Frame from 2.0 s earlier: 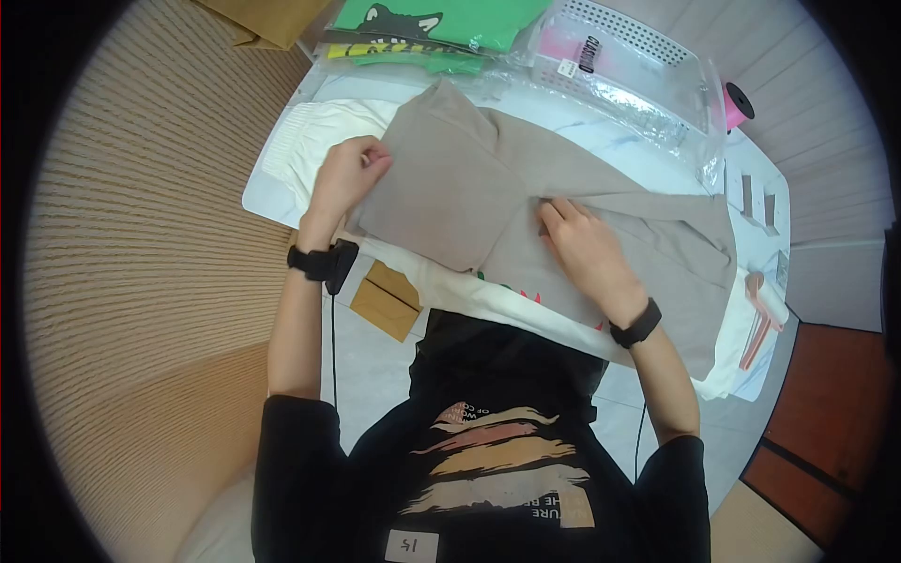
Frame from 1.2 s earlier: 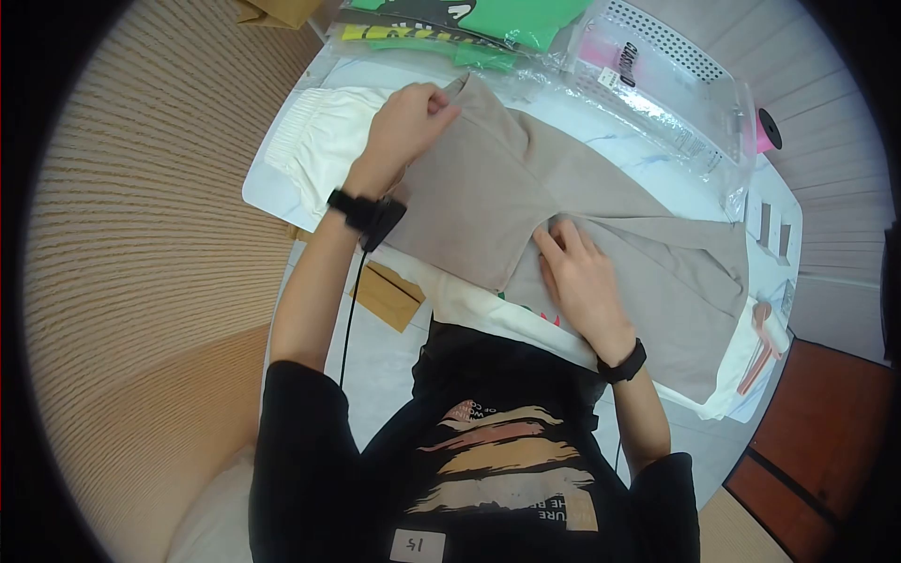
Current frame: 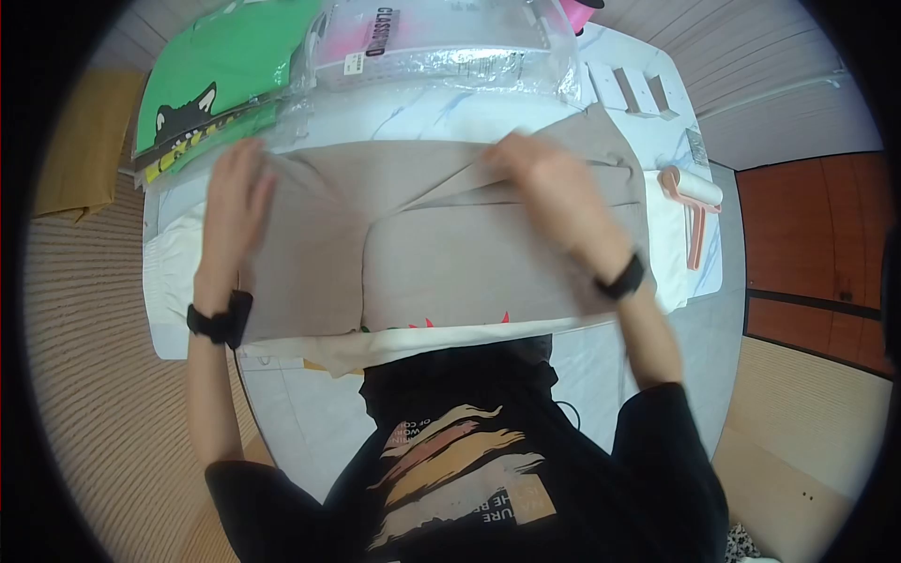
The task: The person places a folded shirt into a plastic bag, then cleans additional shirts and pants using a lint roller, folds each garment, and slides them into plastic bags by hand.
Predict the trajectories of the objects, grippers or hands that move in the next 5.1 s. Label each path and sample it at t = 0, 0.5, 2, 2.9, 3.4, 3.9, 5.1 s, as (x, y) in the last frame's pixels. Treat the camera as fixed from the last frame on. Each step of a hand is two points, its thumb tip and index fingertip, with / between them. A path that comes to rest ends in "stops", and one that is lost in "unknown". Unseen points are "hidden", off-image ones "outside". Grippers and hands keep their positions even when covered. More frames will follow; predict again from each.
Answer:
gray printed T-shirt: (443, 232) (442, 235) (453, 236) (354, 266) (360, 258) (345, 270) (336, 274)
left hand: (261, 174)/(254, 144) (355, 237)/(370, 186) (364, 232)/(365, 215) (241, 322)/(235, 321) (237, 340)/(236, 340) (241, 333)/(237, 329) (229, 325)/(220, 312)
right hand: (513, 179)/(495, 158) (556, 147)/(542, 139) (630, 166)/(629, 151) (364, 338)/(358, 314) (350, 329)/(337, 296) (341, 242)/(351, 245) (359, 255)/(367, 247)

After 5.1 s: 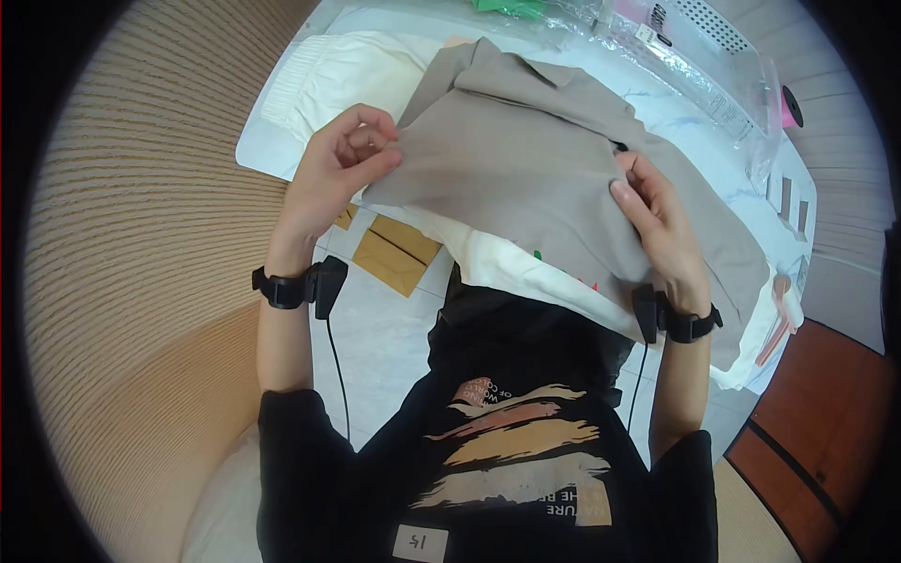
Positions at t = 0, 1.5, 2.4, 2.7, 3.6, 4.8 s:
gray printed T-shirt: (577, 183) (525, 171) (568, 162) (571, 189) (584, 179) (634, 226)
left hand: (397, 156)/(395, 136) (371, 235)/(357, 236) (391, 170)/(437, 165) (434, 103)/(460, 102) (434, 94)/(486, 92) (504, 266)/(537, 220)
right hand: (604, 182)/(607, 181) (398, 187)/(395, 178) (461, 211)/(452, 200) (492, 303)/(466, 300) (562, 234)/(559, 194) (678, 287)/(689, 274)

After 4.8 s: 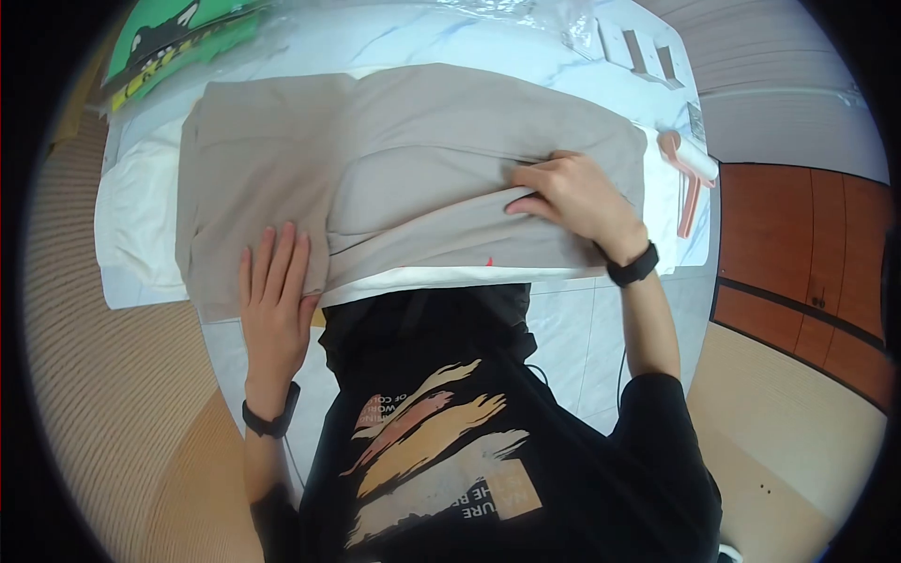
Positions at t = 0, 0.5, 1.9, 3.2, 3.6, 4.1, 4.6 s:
gray printed T-shirt: (415, 176) (427, 174) (413, 173) (278, 210) (295, 214) (272, 218) (274, 209)
left hand: (308, 290)/(305, 235) (299, 288)/(306, 233) (381, 240)/(370, 225) (198, 290)/(198, 302) (221, 297)/(219, 301) (237, 302)/(250, 297) (241, 297)/(256, 297)
right hand: (512, 209)/(523, 187) (629, 183)/(639, 185) (491, 206)/(496, 183) (335, 297)/(316, 287) (223, 141)/(221, 132) (198, 152)/(187, 150) (190, 81)/(175, 85)

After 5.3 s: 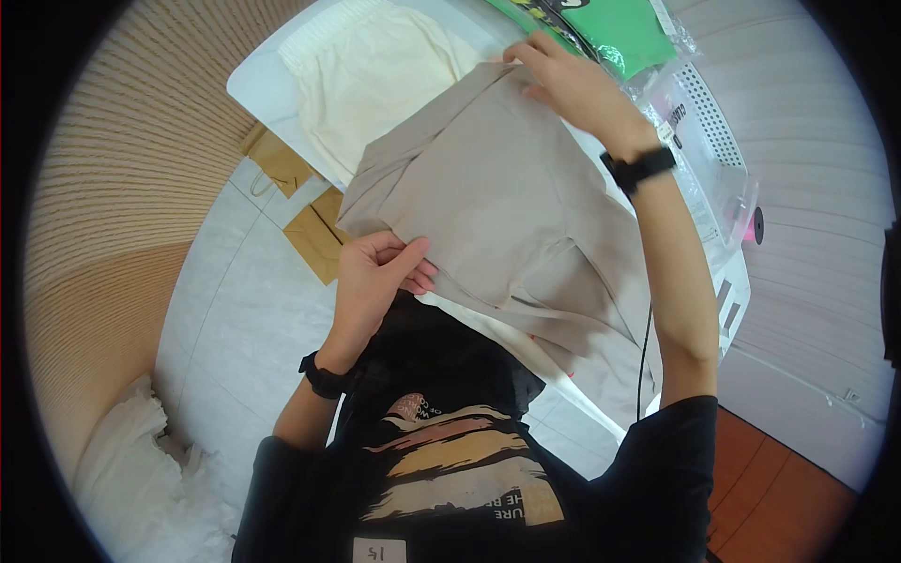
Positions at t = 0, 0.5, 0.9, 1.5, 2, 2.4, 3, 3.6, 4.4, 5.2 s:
gray printed T-shirt: (528, 232) (545, 242) (526, 239) (531, 233) (514, 225) (534, 234) (552, 248) (548, 245) (534, 247) (600, 287)
left hand: (423, 240)/(423, 256) (452, 256)/(448, 278) (447, 253)/(447, 273) (416, 225)/(417, 244) (419, 217)/(424, 234) (400, 203)/(402, 228) (531, 76)/(513, 70) (534, 66)/(526, 50) (511, 107)/(533, 91) (517, 284)/(566, 261)
right hand: (531, 87)/(525, 73) (577, 233)/(581, 221) (596, 225)/(598, 213) (567, 144)/(573, 132) (527, 287)/(523, 270) (533, 287)/(536, 276) (585, 253)/(597, 238) (591, 237)/(594, 228) (601, 179)/(605, 180) (554, 334)/(577, 306)

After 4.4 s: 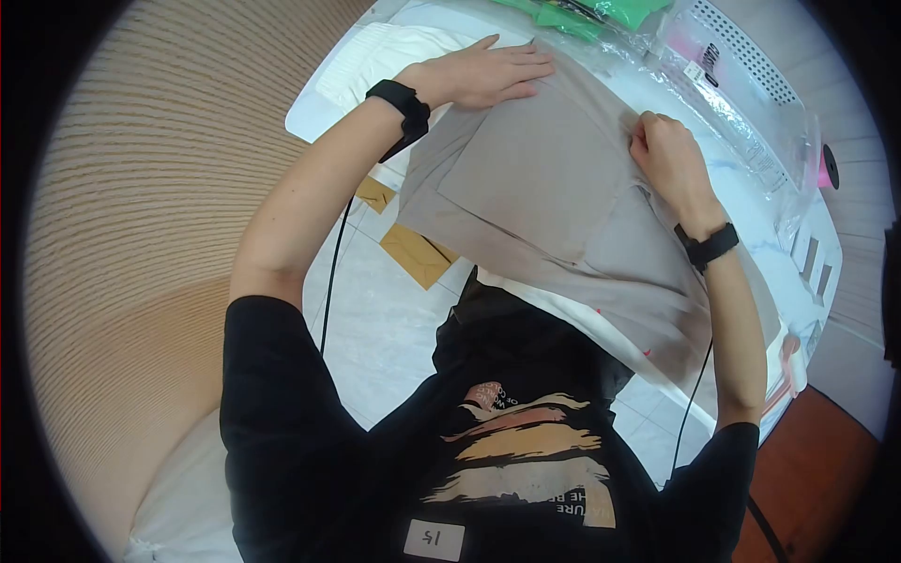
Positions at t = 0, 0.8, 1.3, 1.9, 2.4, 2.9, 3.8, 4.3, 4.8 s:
gray printed T-shirt: (591, 218) (659, 249) (660, 254) (662, 270) (700, 292) (715, 330) (727, 339) (760, 342) (673, 267)
left hand: (531, 86)/(550, 66) (565, 253)/(611, 222) (558, 261)/(577, 249) (559, 260)/(578, 248) (597, 281)/(623, 270) (774, 346)/(779, 350) (782, 323)/(787, 324) (822, 307)/(822, 299) (720, 195)/(723, 196)
right hand: (643, 136)/(648, 137) (617, 305)/(637, 272) (600, 276)/(609, 278) (654, 278)/(668, 269) (752, 390)/(762, 386) (725, 408)/(732, 414) (722, 415)/(728, 419) (724, 428)/(739, 427) (634, 349)/(644, 341)

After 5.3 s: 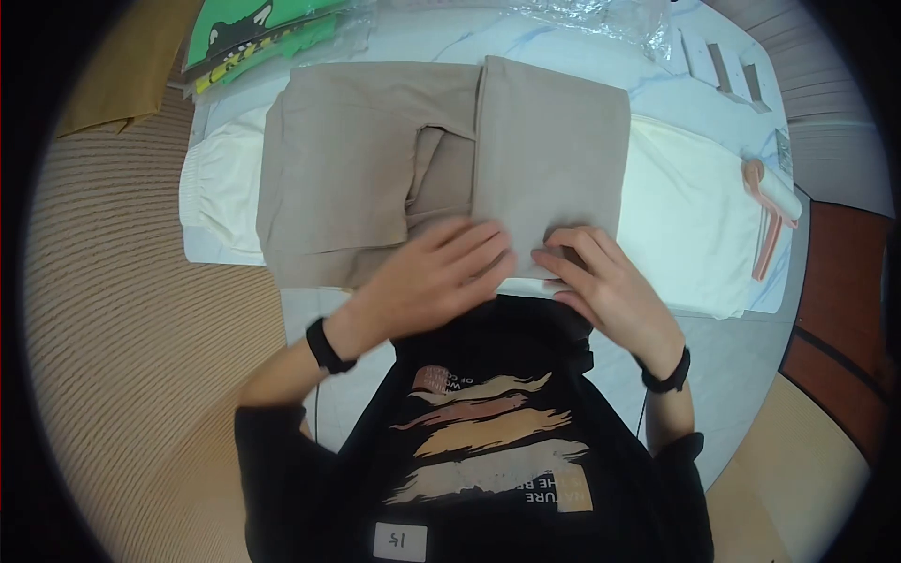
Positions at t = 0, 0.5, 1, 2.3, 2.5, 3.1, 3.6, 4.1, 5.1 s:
gray printed T-shirt: (450, 169) (437, 167) (415, 168) (272, 221) (293, 200) (326, 184) (314, 189) (301, 189) (308, 184)
left hand: (481, 287)/(507, 263) (578, 286)/(583, 261) (588, 273)/(589, 259) (333, 313)/(296, 290) (245, 268)/(237, 258) (261, 238)/(260, 239) (263, 248)/(259, 248) (248, 244)/(255, 253) (291, 269)/(294, 233)
right hand: (562, 287)/(549, 256) (622, 116)/(626, 101) (608, 85)/(611, 90) (328, 11)/(325, 23) (249, 94)/(259, 81) (292, 84)/(291, 70) (329, 80)/(300, 64) (383, 258)/(357, 244) (385, 251)/(343, 234)

